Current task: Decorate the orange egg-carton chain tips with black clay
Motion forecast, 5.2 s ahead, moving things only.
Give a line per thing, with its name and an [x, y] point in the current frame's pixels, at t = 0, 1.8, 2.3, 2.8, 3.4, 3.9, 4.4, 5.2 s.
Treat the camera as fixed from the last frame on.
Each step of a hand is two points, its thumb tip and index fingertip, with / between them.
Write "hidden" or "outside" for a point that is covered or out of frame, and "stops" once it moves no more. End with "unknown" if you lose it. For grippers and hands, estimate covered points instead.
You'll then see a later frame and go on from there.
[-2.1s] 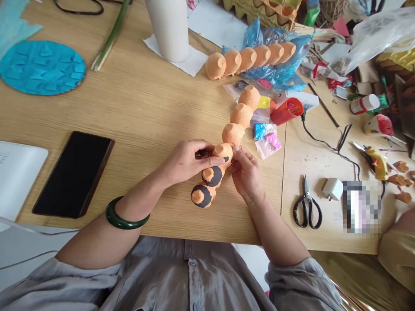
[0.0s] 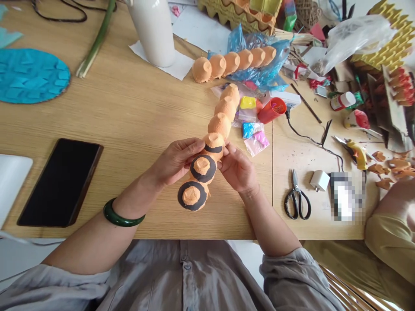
orange egg-carton chain with black rings: [217, 136] [222, 144] [221, 145] [220, 146] [217, 146] [218, 146] [216, 148] [223, 149]
left hand: [213, 140]/[197, 158] [217, 147]/[196, 163] [218, 158]/[212, 156] [216, 156]/[209, 162] [210, 139]/[202, 165] [220, 162]/[213, 159] [216, 162]/[203, 167] [224, 160]/[214, 150]
right hand: [224, 141]/[218, 145] [225, 136]/[222, 150] [223, 138]/[223, 156] [221, 139]/[221, 158] [219, 138]/[219, 157] [219, 140]/[216, 155] [219, 140]/[219, 158] [228, 139]/[223, 152]

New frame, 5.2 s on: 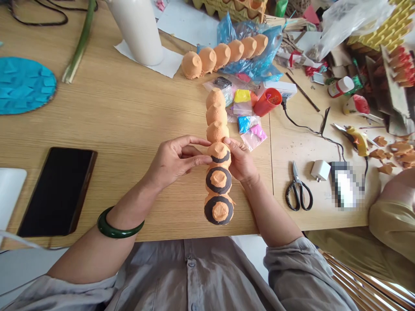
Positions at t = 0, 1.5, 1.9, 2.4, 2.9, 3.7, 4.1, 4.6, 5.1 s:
orange egg-carton chain with black rings: [218, 145] [218, 140] [213, 143] [212, 142] [214, 141] [207, 153] [202, 156] [204, 158] [204, 158]
left hand: [219, 157]/[209, 147] [216, 161]/[212, 145] [215, 153]/[207, 159] [205, 136]/[206, 155] [211, 146]/[213, 158] [210, 165]/[203, 170] [191, 121]/[189, 143] [196, 106]/[216, 125] [222, 148]/[216, 152]
right hand: [222, 134]/[218, 149] [222, 136]/[220, 152] [216, 140]/[218, 157] [217, 136]/[216, 151] [219, 139]/[213, 145] [211, 140]/[213, 156] [204, 150]/[214, 155] [212, 145]/[207, 134] [217, 151]/[212, 147]

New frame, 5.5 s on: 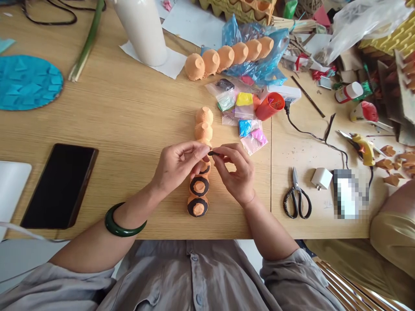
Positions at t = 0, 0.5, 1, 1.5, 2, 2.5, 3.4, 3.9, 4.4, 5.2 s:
small piece of black clay: [212, 153] [211, 151] [214, 151] [212, 155] [211, 155] [204, 148] [192, 137] [194, 140] [200, 145] [212, 154]
left hand: [211, 148]/[210, 159] [210, 143]/[214, 151] [219, 151]/[215, 157] [218, 154]/[210, 161] [215, 153]/[208, 163] [218, 153]/[209, 162] [190, 133]/[199, 137] [192, 141]/[203, 135] [201, 143]/[200, 148] [215, 155]/[218, 151]
right hand: [215, 155]/[210, 153] [213, 155]/[207, 150] [215, 157]/[210, 140] [213, 156]/[206, 155] [211, 158]/[206, 157] [210, 157]/[207, 157] [222, 146]/[218, 142] [223, 144]/[219, 144] [225, 139]/[217, 151] [215, 148]/[211, 163]

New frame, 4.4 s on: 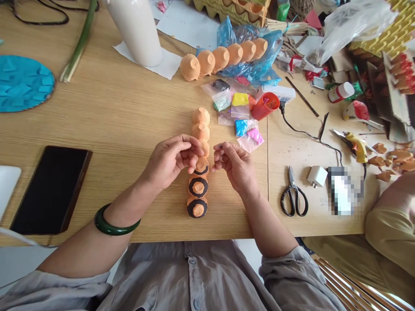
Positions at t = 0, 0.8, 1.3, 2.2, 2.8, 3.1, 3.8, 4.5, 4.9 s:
orange egg-carton chain with black rings: [200, 160] [200, 160] [200, 160] [200, 160] [201, 154] [198, 155] [197, 156] [200, 153] [206, 150]
small piece of black clay: [197, 144] [209, 153] [209, 154] [211, 151] [212, 150] [204, 160] [204, 159] [202, 161] hidden
left hand: [197, 143]/[197, 147] [212, 155]/[215, 150] [212, 155]/[210, 155] [196, 147]/[181, 167] [204, 152]/[196, 162] [203, 153]/[191, 162] [205, 157]/[200, 161] [205, 160]/[196, 162] [213, 165]/[199, 163]
right hand: [221, 139]/[214, 150] [212, 148]/[208, 163] [211, 151]/[208, 165] [216, 138]/[216, 150] [211, 143]/[212, 153] [207, 156]/[202, 159] [208, 158]/[200, 156] [213, 152]/[207, 154] [207, 146]/[205, 154]

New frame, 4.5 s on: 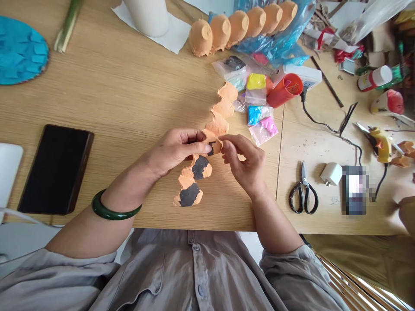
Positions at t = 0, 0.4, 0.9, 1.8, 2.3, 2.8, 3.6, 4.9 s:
orange egg-carton chain with black rings: [211, 142] [217, 138] [220, 139] [217, 137] [219, 135] [218, 134] [216, 138] [224, 135]
left hand: [214, 150]/[204, 151] [224, 156]/[208, 153] [222, 150]/[217, 157] [224, 143]/[212, 152] [220, 143]/[214, 155] [219, 141]/[214, 151] [217, 129]/[215, 155] [226, 158]/[221, 152]
right hand: [224, 141]/[216, 143] [218, 133]/[213, 142] [218, 135]/[212, 142] [215, 136]/[212, 136] [221, 132]/[214, 138] [220, 133]/[213, 137] [220, 135]/[217, 133] [228, 129]/[223, 142]

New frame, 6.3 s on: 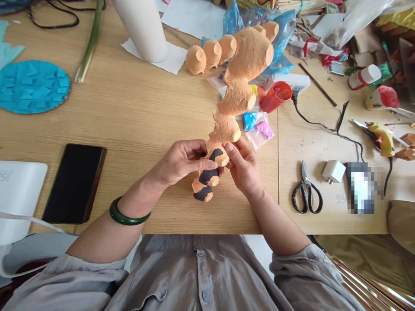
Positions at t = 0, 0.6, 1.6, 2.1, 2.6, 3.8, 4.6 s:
orange egg-carton chain with black rings: [220, 141] [219, 140] [217, 140] [211, 143] [217, 143] stops
left hand: [224, 165]/[220, 161] [221, 164]/[218, 164] [214, 147]/[215, 167] [218, 159]/[212, 167] [208, 128]/[215, 160] [226, 158]/[220, 160] [217, 152]/[220, 161]
right hand: [223, 140]/[219, 136] [218, 147]/[216, 138] [218, 144]/[217, 139] [212, 152]/[216, 143] [221, 140]/[219, 146] [222, 136]/[216, 145] [221, 143]/[220, 141]

